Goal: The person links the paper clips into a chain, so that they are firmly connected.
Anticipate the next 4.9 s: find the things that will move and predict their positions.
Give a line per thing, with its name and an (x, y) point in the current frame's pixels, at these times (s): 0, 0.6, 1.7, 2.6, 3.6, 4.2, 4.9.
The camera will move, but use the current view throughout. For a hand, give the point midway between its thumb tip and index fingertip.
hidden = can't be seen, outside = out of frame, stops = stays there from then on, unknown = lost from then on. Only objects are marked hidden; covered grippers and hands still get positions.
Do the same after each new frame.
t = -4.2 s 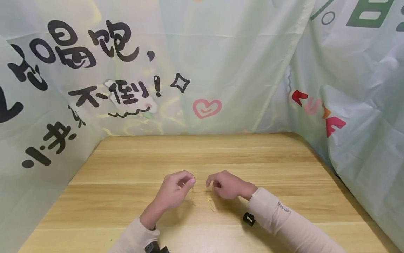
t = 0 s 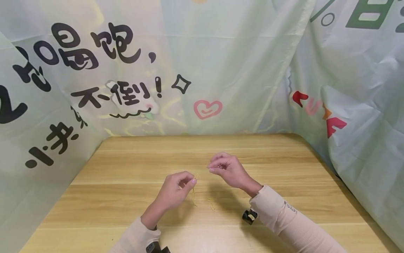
yellow paper clip chain: (193, 192) (193, 192) (194, 191) (194, 188) (192, 187) (198, 185) (194, 190)
yellow paper clip: (209, 167) (208, 167) (206, 165) (203, 171) (201, 172) (200, 174) hidden
right hand: (212, 170) (211, 170) (208, 167) (206, 170) (205, 172) (202, 169) (205, 174)

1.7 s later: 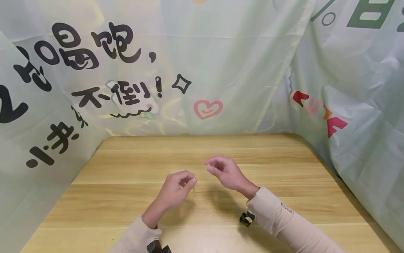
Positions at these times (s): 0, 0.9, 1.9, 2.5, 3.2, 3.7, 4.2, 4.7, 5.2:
yellow paper clip chain: (194, 191) (194, 188) (192, 187) (199, 184) (194, 189) (191, 190) stops
yellow paper clip: (206, 165) (203, 171) (201, 172) (200, 174) hidden hidden hidden hidden hidden
left hand: (200, 182) (201, 181) (197, 179) (202, 178) (199, 178) (195, 177) stops
right hand: (209, 167) (206, 170) (205, 172) (203, 169) (205, 174) (210, 194) (212, 203) (214, 205) (216, 206)

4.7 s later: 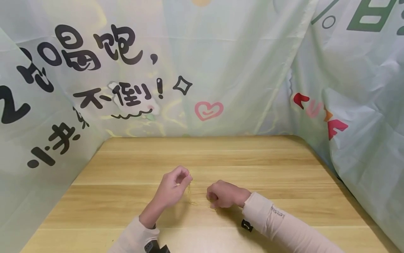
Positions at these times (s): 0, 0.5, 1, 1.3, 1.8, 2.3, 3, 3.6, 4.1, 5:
yellow paper clip: (212, 206) (211, 205) (209, 196) (210, 193) (208, 193) (206, 182) (206, 176) (206, 175) (204, 174) (201, 179)
right hand: (215, 207) (217, 208) (216, 197) (215, 194) (211, 196) (208, 184) (207, 179) (208, 175) (207, 173) (205, 178)

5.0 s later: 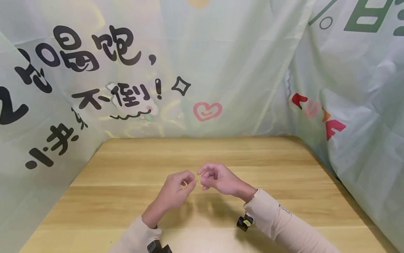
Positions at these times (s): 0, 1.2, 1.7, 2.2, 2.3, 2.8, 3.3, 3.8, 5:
right hand: (203, 179) (200, 171) (198, 172) (204, 174) (205, 178) (209, 199) (211, 204) (213, 206) (215, 202)

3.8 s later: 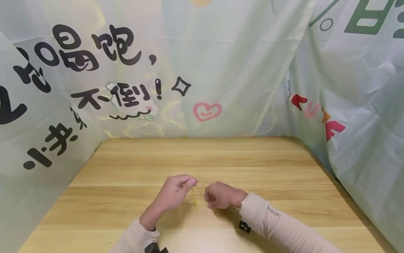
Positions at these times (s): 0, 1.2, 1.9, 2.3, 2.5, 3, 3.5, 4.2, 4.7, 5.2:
yellow paper clip: hidden (210, 201) (208, 192) (209, 184) (208, 183) (207, 179) (207, 175) (206, 173) (204, 172) (202, 173)
right hand: (212, 207) (215, 203) (211, 192) (209, 188) (209, 187) (207, 183) (208, 178) (207, 176) (205, 175) (203, 176)

